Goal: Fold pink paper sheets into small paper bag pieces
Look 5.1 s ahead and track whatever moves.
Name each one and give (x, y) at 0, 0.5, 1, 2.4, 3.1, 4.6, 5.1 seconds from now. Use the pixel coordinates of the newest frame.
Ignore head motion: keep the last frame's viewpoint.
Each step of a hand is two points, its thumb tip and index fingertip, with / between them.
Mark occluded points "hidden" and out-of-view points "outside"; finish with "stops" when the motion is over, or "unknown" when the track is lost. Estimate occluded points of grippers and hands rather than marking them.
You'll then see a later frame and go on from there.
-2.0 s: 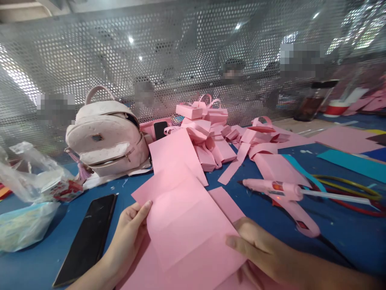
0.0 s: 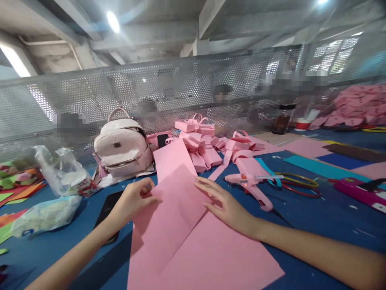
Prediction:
creased pink paper sheet: (171, 213) (178, 220) (192, 238) (199, 236) (192, 259) (166, 201) (169, 213)
left hand: (161, 198)/(152, 195) (171, 221)/(179, 217) outside/(223, 275) (139, 256)/(176, 212) (178, 229)/(162, 242) (138, 177)/(139, 182) unknown
right hand: (205, 202)/(193, 184) (206, 196)/(201, 200) (217, 213)/(211, 226) (207, 191)/(208, 198) (187, 220)/(184, 222) (223, 179)/(218, 183) (202, 197)/(194, 175)

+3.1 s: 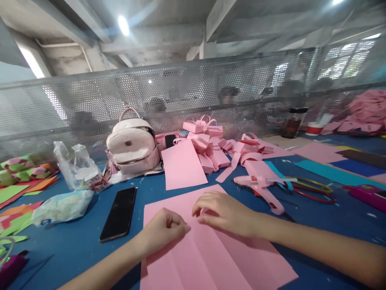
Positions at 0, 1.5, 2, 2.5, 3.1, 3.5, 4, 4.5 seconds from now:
creased pink paper sheet: (205, 256) (181, 199) (183, 210) (186, 221) (194, 214) (197, 210) (194, 204) (193, 209)
left hand: (191, 226)/(175, 238) (155, 174)/(154, 179) unknown
right hand: (199, 219)/(196, 220) (239, 179)/(232, 183) (216, 196)/(206, 175) (226, 212)/(216, 213) (217, 229)/(213, 229) (218, 223)/(220, 229) (209, 211)/(220, 220) (210, 211)/(221, 218)

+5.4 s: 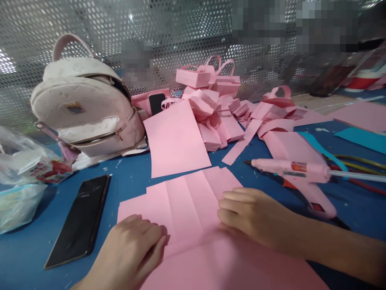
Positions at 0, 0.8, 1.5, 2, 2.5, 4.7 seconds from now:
creased pink paper sheet: (190, 213) (191, 227) (189, 223) stops
left hand: (162, 232)/(159, 249) outside/(188, 271) unknown
right hand: (221, 214)/(233, 226) (204, 243)/(216, 244) (197, 244)/(209, 238) (201, 238)/(210, 240) (202, 233)/(213, 241) (213, 218)/(223, 229)

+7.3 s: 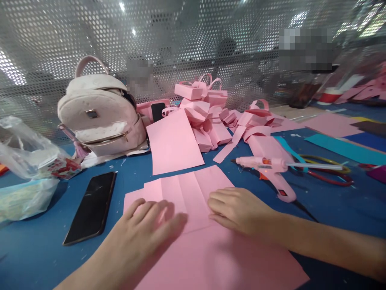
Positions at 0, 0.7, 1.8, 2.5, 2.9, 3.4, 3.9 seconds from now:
creased pink paper sheet: (184, 205) (186, 202) (184, 203) (178, 209) (178, 213) (186, 205) (186, 200)
left hand: (165, 230)/(181, 218) (176, 247)/(195, 227) (162, 249)/(178, 233) (164, 236)/(162, 242) (154, 248)/(150, 256) (171, 235)/(170, 252) (170, 231)/(173, 242)
right hand: (208, 210)/(218, 216) (214, 203)/(219, 210) (242, 211)/(220, 201) (212, 209)/(217, 214) (212, 208)/(221, 218) (197, 224)/(202, 228) (187, 222)/(196, 227)

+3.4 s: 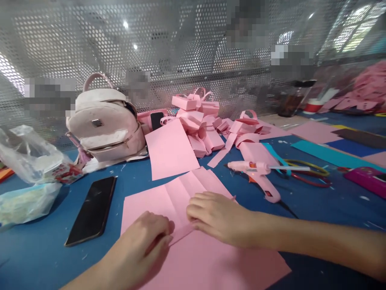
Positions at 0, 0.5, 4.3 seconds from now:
left hand: (167, 232)/(166, 247) (166, 230)/(169, 240) (161, 245)/(175, 238)
right hand: (191, 222)/(195, 226) (182, 220)/(190, 226) (231, 209)/(216, 203)

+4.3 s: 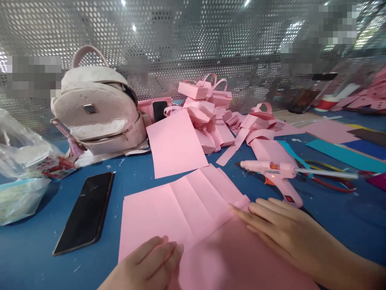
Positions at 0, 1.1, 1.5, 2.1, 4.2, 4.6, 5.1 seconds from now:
creased pink paper sheet: (184, 213) (186, 215) (185, 216) (183, 213) (181, 216) (189, 221) (191, 223)
left hand: (170, 262)/(186, 251) (162, 234)/(165, 244) (145, 231)/(148, 239) (146, 230)/(146, 237) outside/(156, 256) outside/(225, 256) outside/(240, 249)
right hand: (253, 220)/(231, 209) (210, 227)/(218, 234) (225, 213)/(226, 225) (230, 207)/(227, 216) (234, 208)/(228, 218) (226, 211)/(226, 217) (225, 214)/(223, 216)

